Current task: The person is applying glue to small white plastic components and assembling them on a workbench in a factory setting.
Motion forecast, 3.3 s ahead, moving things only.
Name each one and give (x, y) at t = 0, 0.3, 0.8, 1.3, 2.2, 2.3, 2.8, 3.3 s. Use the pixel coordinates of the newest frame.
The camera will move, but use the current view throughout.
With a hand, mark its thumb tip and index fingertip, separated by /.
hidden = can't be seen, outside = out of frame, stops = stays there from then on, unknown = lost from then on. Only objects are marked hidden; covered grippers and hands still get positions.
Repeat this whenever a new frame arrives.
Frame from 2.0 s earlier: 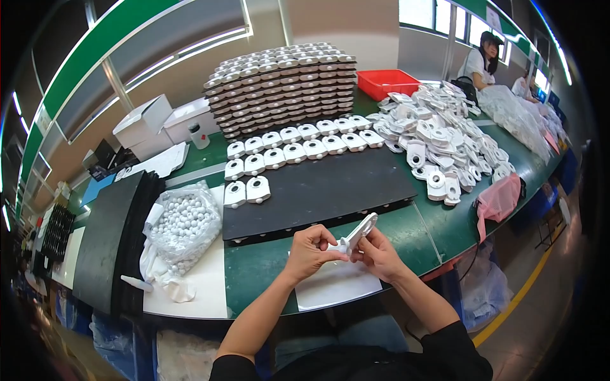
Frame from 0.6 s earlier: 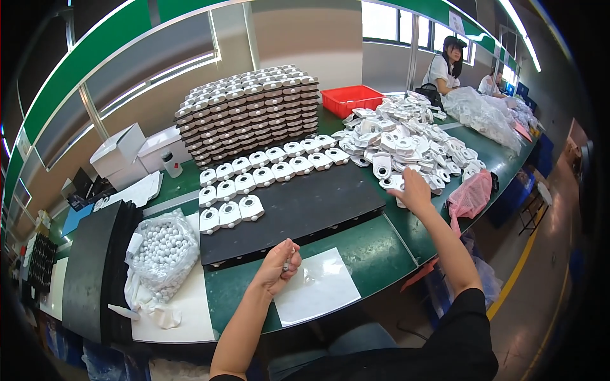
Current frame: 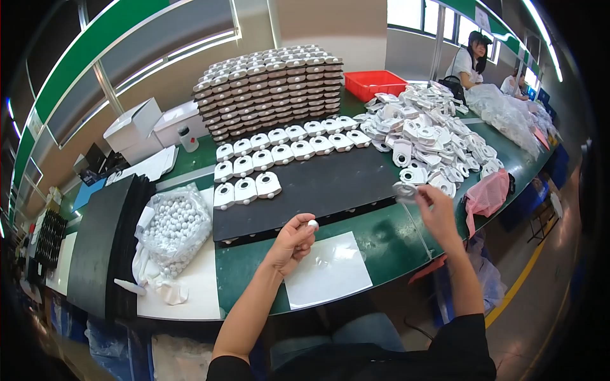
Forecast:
white plastic plate with round hole: (406, 192) (335, 253) (332, 254) (334, 254) (348, 231) (344, 233) (314, 224) (311, 181)
handful of small white plastic balls: (313, 225) (312, 220) (313, 221) (316, 221) (321, 241) (324, 241) hidden hidden
left hand: (314, 226)/(314, 220) (311, 223)/(313, 222) (311, 224)/(315, 217) (315, 224)/(321, 217) (332, 245)/(336, 234) (334, 247)/(336, 233) (334, 230)/(326, 223) (319, 212)/(315, 202)
right hand: (420, 199)/(419, 197) (349, 256)/(347, 252) (344, 258)/(343, 251) (345, 253)/(341, 248) (359, 231)/(354, 226) (359, 232)/(355, 227) (345, 203)/(340, 199) (330, 162)/(327, 155)

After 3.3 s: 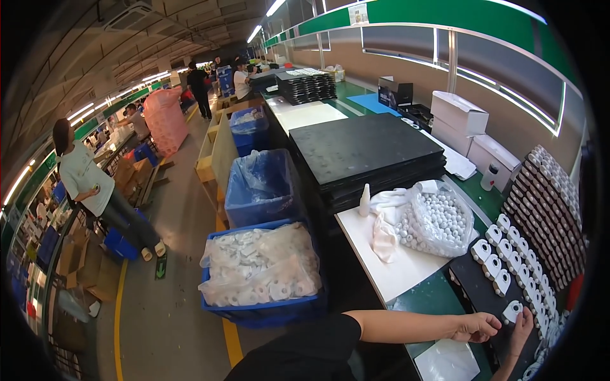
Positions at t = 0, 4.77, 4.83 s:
white plastic plate with round hole: (513, 311) (515, 295) (515, 295)
handful of small white plastic balls: hidden (480, 332) (500, 328)
left hand: (493, 334)/(498, 326) (501, 324)/(496, 328) (504, 322)/(497, 330)

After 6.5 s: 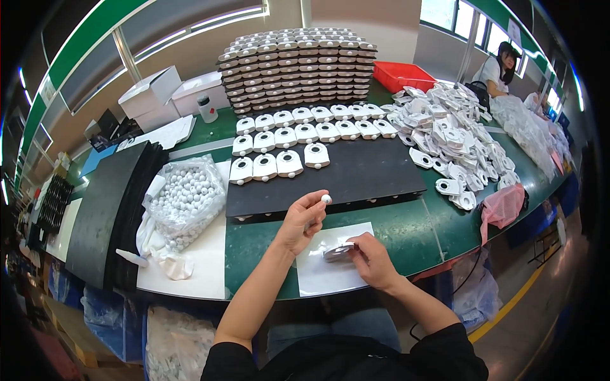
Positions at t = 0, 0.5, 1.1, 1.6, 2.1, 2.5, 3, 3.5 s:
white plastic plate with round hole: (339, 251) (377, 219) (365, 220) (352, 156) (338, 153) (337, 148) (338, 153) (338, 153)
handful of small white plastic balls: (326, 199) (335, 222) (335, 231) hidden hidden hidden (322, 231) (326, 210)
left hand: (324, 204)/(328, 194) (347, 227)/(345, 217) (353, 243)/(341, 233) (339, 205)/(335, 213) (343, 211)/(338, 217) (344, 215)/(339, 218) (335, 213)/(336, 209) (328, 203)/(336, 202)
right hand: (354, 253)/(351, 243) (378, 223)/(372, 216) (369, 227)/(363, 218) (359, 153)/(362, 146) (331, 163)/(327, 153) (324, 169)/(324, 162) (427, 169)/(426, 159) (440, 174)/(436, 171)

